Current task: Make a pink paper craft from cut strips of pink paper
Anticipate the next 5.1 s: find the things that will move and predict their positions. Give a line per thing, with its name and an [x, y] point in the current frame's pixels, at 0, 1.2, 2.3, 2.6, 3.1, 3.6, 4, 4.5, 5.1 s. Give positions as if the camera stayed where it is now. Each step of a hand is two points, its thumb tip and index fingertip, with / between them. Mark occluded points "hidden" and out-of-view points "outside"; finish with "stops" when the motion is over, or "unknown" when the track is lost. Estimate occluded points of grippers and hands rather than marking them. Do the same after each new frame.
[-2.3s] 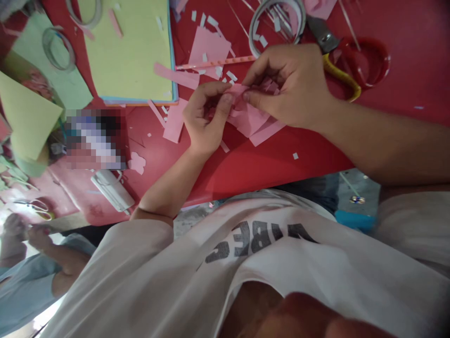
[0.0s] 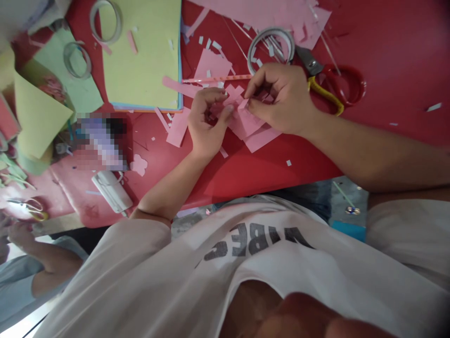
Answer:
fringed pink paper craft: [240, 113] [241, 119] [299, 246] [319, 289] [306, 278] [317, 249] [330, 210] [309, 221] [302, 252]
narrow pink paper strip: hidden hidden hidden hidden hidden [272, 263] [241, 210] [246, 229] hidden
left hand: [232, 111]/[223, 99] [233, 113]/[231, 108] [267, 244]/[269, 237] [282, 289]/[281, 274] [271, 282]/[260, 268] [276, 282]/[265, 242] [235, 221]/[228, 212] [256, 243]/[254, 224] [289, 268]/[286, 256]
right hand: [245, 103]/[249, 100] [238, 115]/[250, 94] [289, 260]/[284, 230] [311, 299]/[300, 272] [304, 280]/[296, 266] [325, 255]/[318, 242] [339, 221]/[339, 202] [320, 232]/[312, 210] [296, 256]/[287, 231]

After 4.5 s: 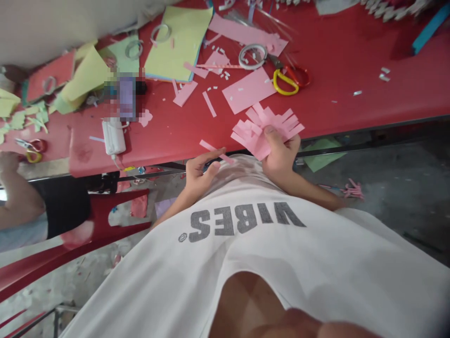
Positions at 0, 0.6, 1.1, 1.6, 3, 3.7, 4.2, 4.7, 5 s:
fringed pink paper craft: [264, 130] [252, 133] [237, 133] [230, 137] [238, 149] [239, 149] [243, 152] [243, 154] [237, 152]
left hand: [223, 163]/[225, 152] [240, 145]/[240, 142] [232, 140]/[233, 142] [229, 145]/[230, 146] [237, 152]/[229, 144] [238, 157]/[232, 148] [244, 162]/[238, 145] [238, 157]/[238, 151] [233, 152]/[231, 149]
right hand: [269, 127]/[268, 126] [247, 135]/[245, 129] [251, 140]/[254, 134] [247, 141]/[249, 140] [243, 150]/[239, 148] [243, 156]/[248, 146] [242, 156]/[242, 145] [243, 157]/[236, 120] [240, 157]/[236, 115]

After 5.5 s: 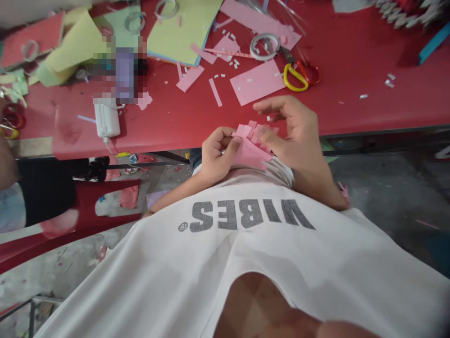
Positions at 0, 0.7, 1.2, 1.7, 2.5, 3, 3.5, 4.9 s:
fringed pink paper craft: [252, 145] [244, 142] [246, 140] [245, 142] [246, 143] [246, 143] [244, 148] [243, 150]
left hand: [239, 138]/[237, 140] [239, 141]/[240, 138] [242, 146]/[242, 138] [245, 146]/[245, 139] [247, 146]/[242, 139] unknown
right hand: [259, 131]/[265, 110] [249, 144]/[249, 140] [258, 139]/[245, 140] [251, 143]/[244, 141] [253, 142]/[245, 143] [252, 144]/[247, 144] stops

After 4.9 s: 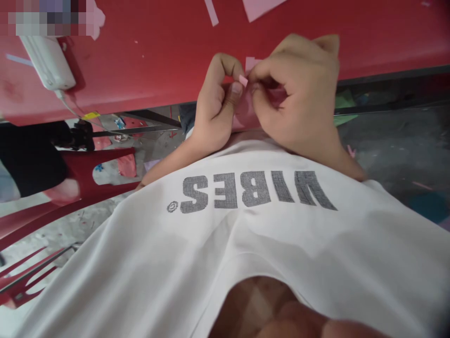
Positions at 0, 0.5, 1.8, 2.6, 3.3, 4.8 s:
fringed pink paper craft: [250, 99] [253, 95] [255, 90] [277, 82] [277, 80] [265, 92]
left hand: [241, 80]/[246, 84] [261, 105]/[243, 70] [251, 100]/[249, 93] [248, 113]/[250, 105] [246, 113]/[254, 97] [252, 110]/[256, 100]
right hand: [259, 91]/[251, 87] [263, 92]/[257, 84] [265, 93]/[261, 85] [275, 108]/[263, 109] [275, 103]/[265, 107] [271, 98]/[260, 95]

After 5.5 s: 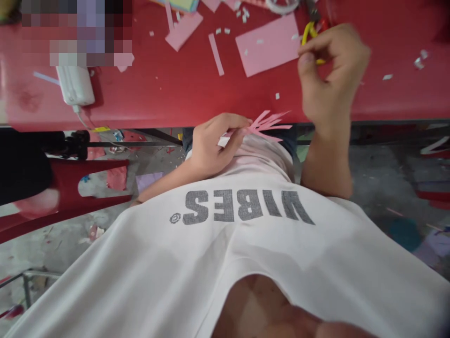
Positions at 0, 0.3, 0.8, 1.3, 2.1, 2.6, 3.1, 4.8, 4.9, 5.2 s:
fringed pink paper craft: [264, 127] [263, 133] [254, 123] [261, 137] [252, 134] [225, 144] hidden [273, 164] [275, 164] [272, 182]
white tape roll: [282, 3] outside outside [282, 39] [256, 83] [267, 62] [291, 54] stops
small white piece of tape: hidden hidden hidden hidden hidden hidden hidden [294, 115] [293, 114] [285, 108]
left hand: [244, 131]/[250, 128] [243, 134]/[249, 130] [239, 125]/[239, 122] [247, 143]/[242, 136] [237, 117]/[234, 125] [226, 122]/[229, 132] unknown
right hand: [301, 59]/[297, 55] [270, 32]/[281, 12] [269, 7]/[279, 9] [254, 92]/[263, 89] [241, 133]/[247, 117] [259, 96]/[261, 94] [276, 111]/[282, 99] unknown

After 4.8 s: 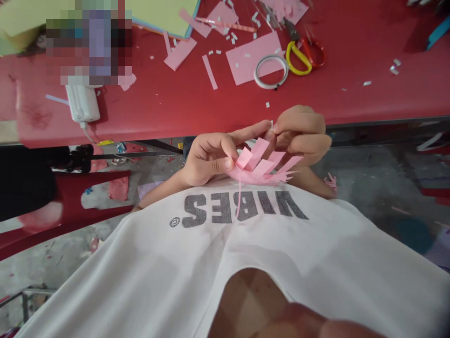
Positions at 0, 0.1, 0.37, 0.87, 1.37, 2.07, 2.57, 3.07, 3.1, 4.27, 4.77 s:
fringed pink paper craft: [259, 166] [261, 166] [260, 183] [253, 178] [256, 166] [256, 175] stops
small white piece of tape: [271, 124] [271, 123] [265, 117] [260, 113] [255, 109] hidden hidden hidden hidden hidden hidden
left hand: [239, 163]/[234, 168] [243, 166]/[236, 170] [255, 172]/[239, 169] [242, 163]/[242, 163] [238, 165]/[234, 164] [233, 174]/[239, 161] [239, 171]/[239, 164] [243, 170]/[239, 166] [242, 169]/[239, 165] [241, 163]/[231, 163] [242, 162]/[238, 165]

